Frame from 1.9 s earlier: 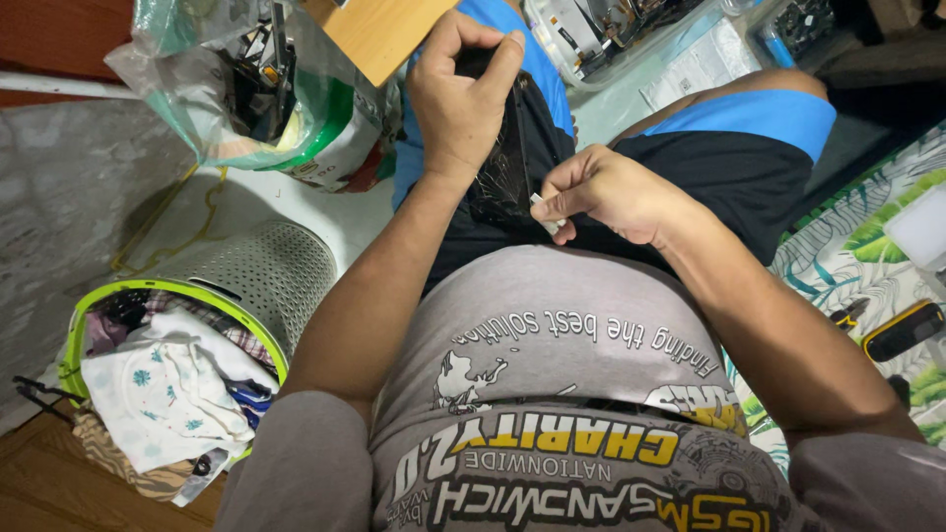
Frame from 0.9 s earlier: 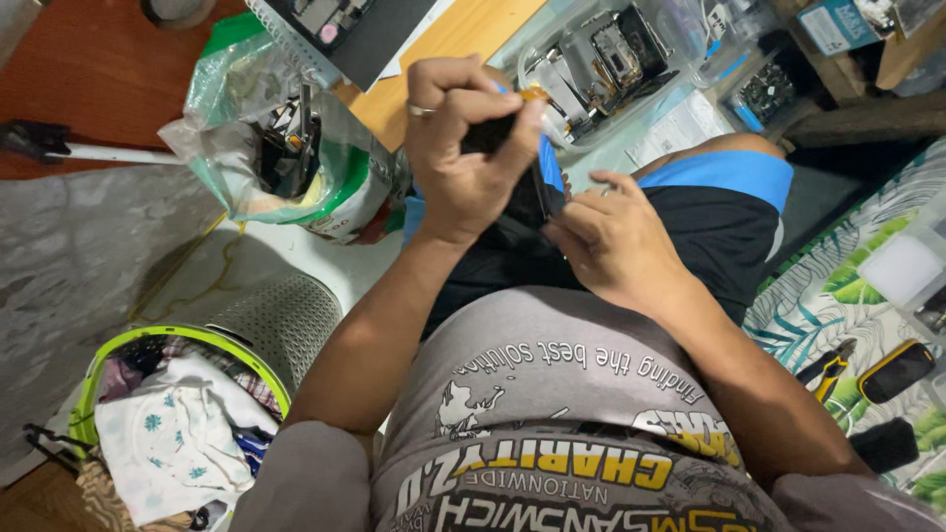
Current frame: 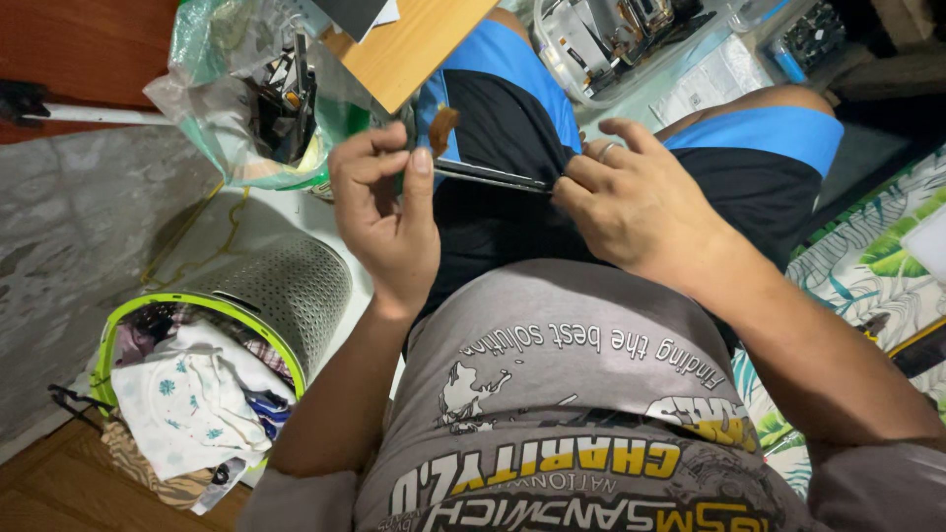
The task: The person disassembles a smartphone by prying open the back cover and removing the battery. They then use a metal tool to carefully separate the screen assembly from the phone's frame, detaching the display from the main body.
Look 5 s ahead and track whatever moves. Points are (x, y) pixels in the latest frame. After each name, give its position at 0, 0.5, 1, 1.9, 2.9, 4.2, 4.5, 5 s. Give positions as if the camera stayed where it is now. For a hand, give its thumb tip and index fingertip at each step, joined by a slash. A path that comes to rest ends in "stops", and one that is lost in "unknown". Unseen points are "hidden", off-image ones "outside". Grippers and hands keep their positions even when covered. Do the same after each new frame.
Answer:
cracked phone display panel: (473, 176) (477, 165) (475, 161) (487, 151) (494, 150) stops
black phone frame with metal plate: (479, 170) (480, 159) (481, 155) (491, 141) (497, 141) stops
small white razor blade: hidden hidden hidden (577, 133) (559, 151) hidden (552, 163) (551, 162)
left hand: (421, 156)/(402, 161) (484, 196)/(489, 161) (490, 183)/(502, 167) (510, 193)/(503, 144) stops
right hand: (575, 205)/(569, 197) (572, 172)/(566, 161) (549, 171)/(565, 164) (585, 150)/(592, 137) (566, 161)/(569, 144) (574, 170)/(561, 163) stops

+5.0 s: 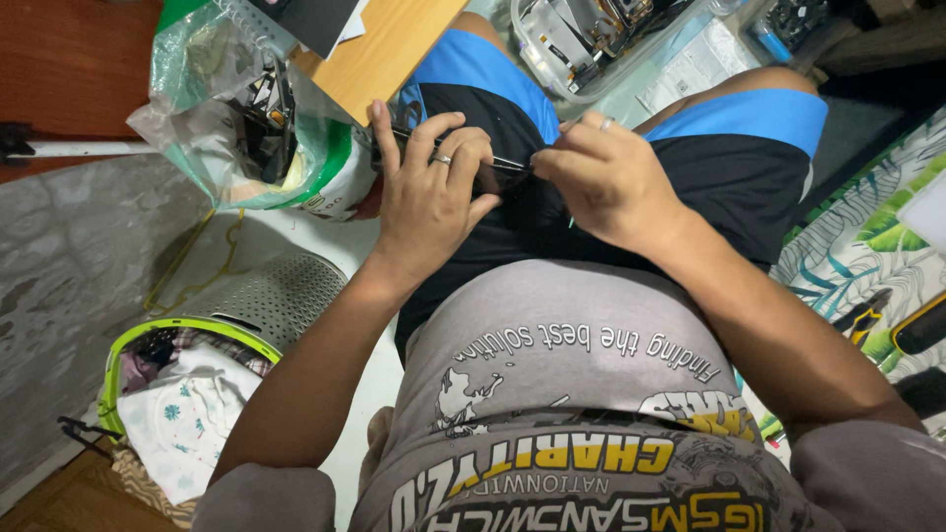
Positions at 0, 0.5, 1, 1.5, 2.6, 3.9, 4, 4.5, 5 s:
right hand: (550, 173)/(539, 162) (545, 170)/(539, 160) (545, 168)/(539, 157) (547, 188)/(526, 172) (530, 177)/(542, 171) (553, 158)/(545, 165) (554, 167)/(547, 160) (543, 191)/(546, 181) (548, 174)/(550, 165)

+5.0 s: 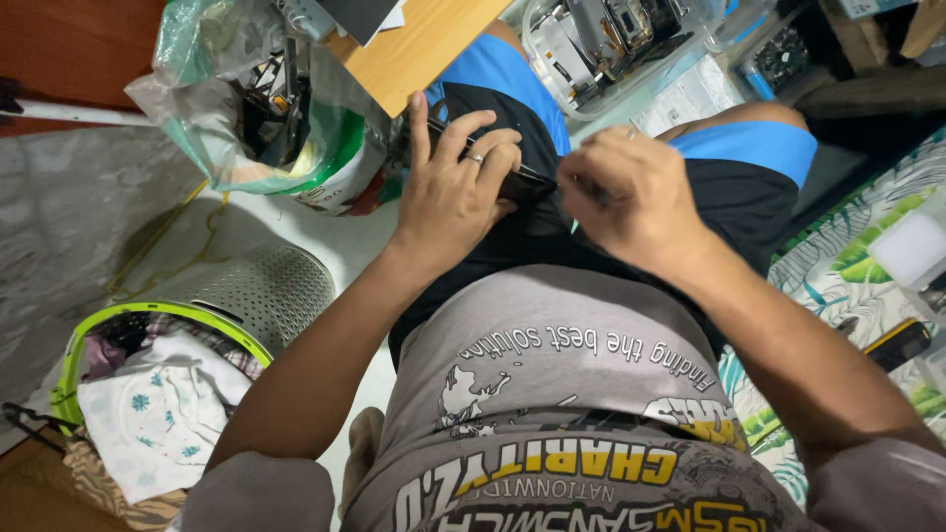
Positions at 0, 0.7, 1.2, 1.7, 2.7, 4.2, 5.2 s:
cracked phone display panel: (495, 168) (461, 148) (436, 133) (491, 176) (502, 174) (505, 171) (507, 164)
left hand: (508, 200)/(508, 164) (518, 183)/(525, 155) (510, 166)/(511, 144) (510, 210)/(500, 165) (511, 207)/(503, 161) (514, 197)/(517, 165) (518, 205)/(514, 160)
right hand: (569, 185)/(575, 176) (231, 87)/(231, 78) (198, 32)/(235, 21) outside outside (571, 174)/(578, 170) (583, 176)/(583, 173)

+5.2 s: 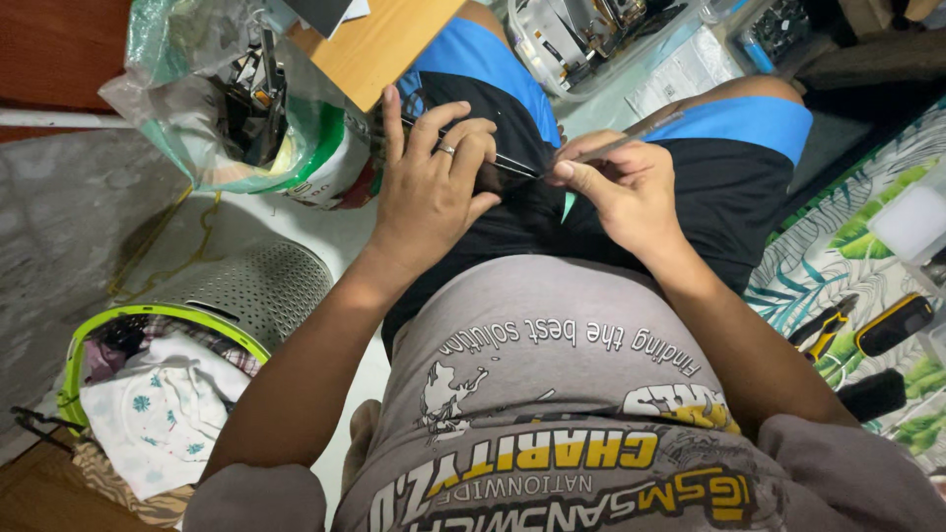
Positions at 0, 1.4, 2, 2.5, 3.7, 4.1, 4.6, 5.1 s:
cracked phone display panel: (480, 160) (482, 165) (484, 168) (477, 171) (564, 167) (567, 174) (545, 189) (546, 210)
black phone frame with metal plate: (485, 151) (486, 153) (490, 155) (483, 154) (584, 142) (569, 139) (556, 174) (555, 200)
metal pry tool: (594, 152) (609, 169) (598, 151) (598, 166) (650, 132) (644, 119) (683, 132) (637, 174)
left hand: (496, 200)/(485, 155) (501, 201)/(488, 157) (495, 204)/(486, 156) (490, 203)/(480, 161) (568, 197)/(575, 102) (577, 212)/(608, 135) (562, 207)/(563, 159) (563, 232)/(566, 194)
right hand: (559, 168)/(559, 165) (554, 181)/(555, 180) (552, 166)/(551, 165) (551, 184)/(551, 182) (616, 144)/(612, 144) (618, 130)/(615, 137) (637, 148)/(631, 156) (604, 190)/(611, 192)

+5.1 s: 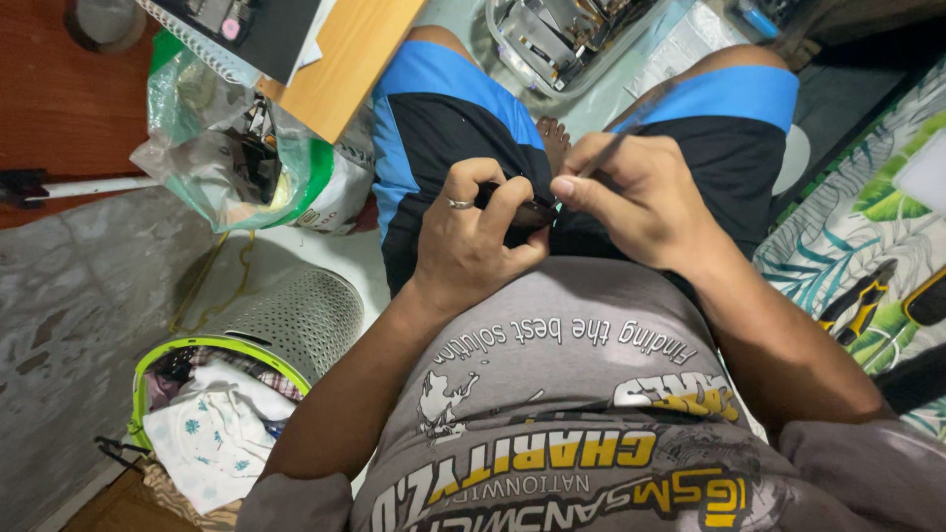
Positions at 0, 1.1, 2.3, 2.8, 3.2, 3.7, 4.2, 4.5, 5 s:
cracked phone display panel: (513, 210) (478, 189) (452, 190) (452, 197) (446, 191) (436, 205) (417, 205) (413, 181) (433, 181)
black phone frame with metal plate: (520, 199) (496, 175) (472, 183) (472, 186) (466, 164) (471, 180) (527, 135) (572, 79) (608, 72)
metal pry tool: (594, 163) (601, 171) (597, 174) (565, 168) (560, 172) (525, 136) (587, 96) (692, 71) (736, 49)
left hand: (536, 229)/(526, 193) (495, 184)/(477, 154) (486, 128)/(454, 118) (473, 119)/(443, 115) (444, 124)/(425, 102) (454, 181)/(419, 121) (417, 236)/(343, 161) (396, 238)/(330, 165) (396, 241)/(355, 167)
right hand: (562, 184)/(573, 184) (539, 182)/(539, 185) (521, 181)/(514, 176) (512, 191)/(506, 196) (510, 197)/(508, 205) (498, 177)/(511, 165) (573, 123)/(585, 147) (640, 77)/(636, 85) (687, 61)/(688, 70)

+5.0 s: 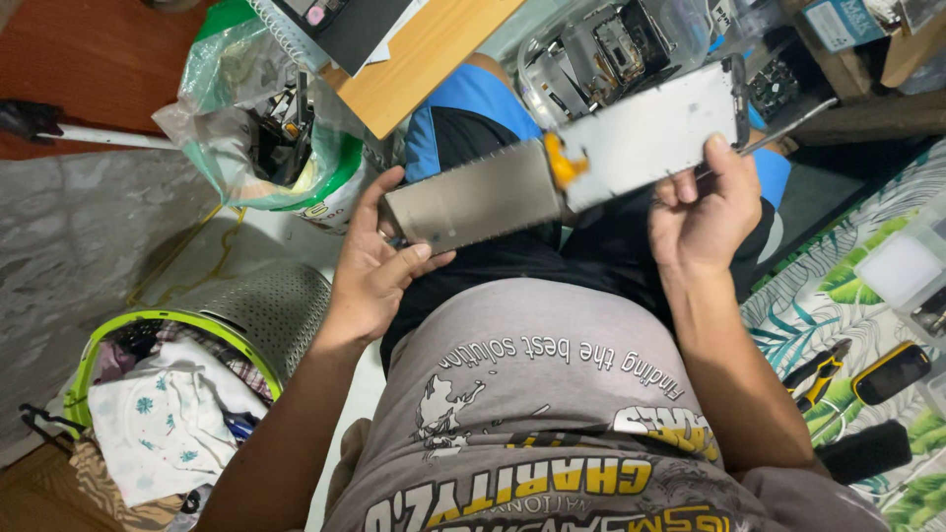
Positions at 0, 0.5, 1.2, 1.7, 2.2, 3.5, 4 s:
cracked phone display panel: (473, 199) (486, 243) (488, 228) (480, 223) (468, 221) (460, 243) (461, 242)
black phone frame with metal plate: (647, 136) (648, 150) (590, 177) (580, 174) (566, 184) (557, 199) (543, 209)
metal pry tool: (761, 142) (795, 157) (658, 269) (655, 271) (610, 268) (609, 262) (593, 298)
left hand: (428, 249)/(398, 171) (461, 254)/(462, 219) (511, 157)/(513, 161) (516, 154)/(520, 155) (495, 157)/(500, 157) (491, 179)/(491, 178) (483, 168)/(483, 182)
right hand: (718, 142)/(717, 150) (725, 165)/(718, 153) (640, 206)/(652, 193) (628, 202)/(632, 195) (600, 203)/(612, 198) (589, 216)/(589, 204) (565, 236)/(572, 224)

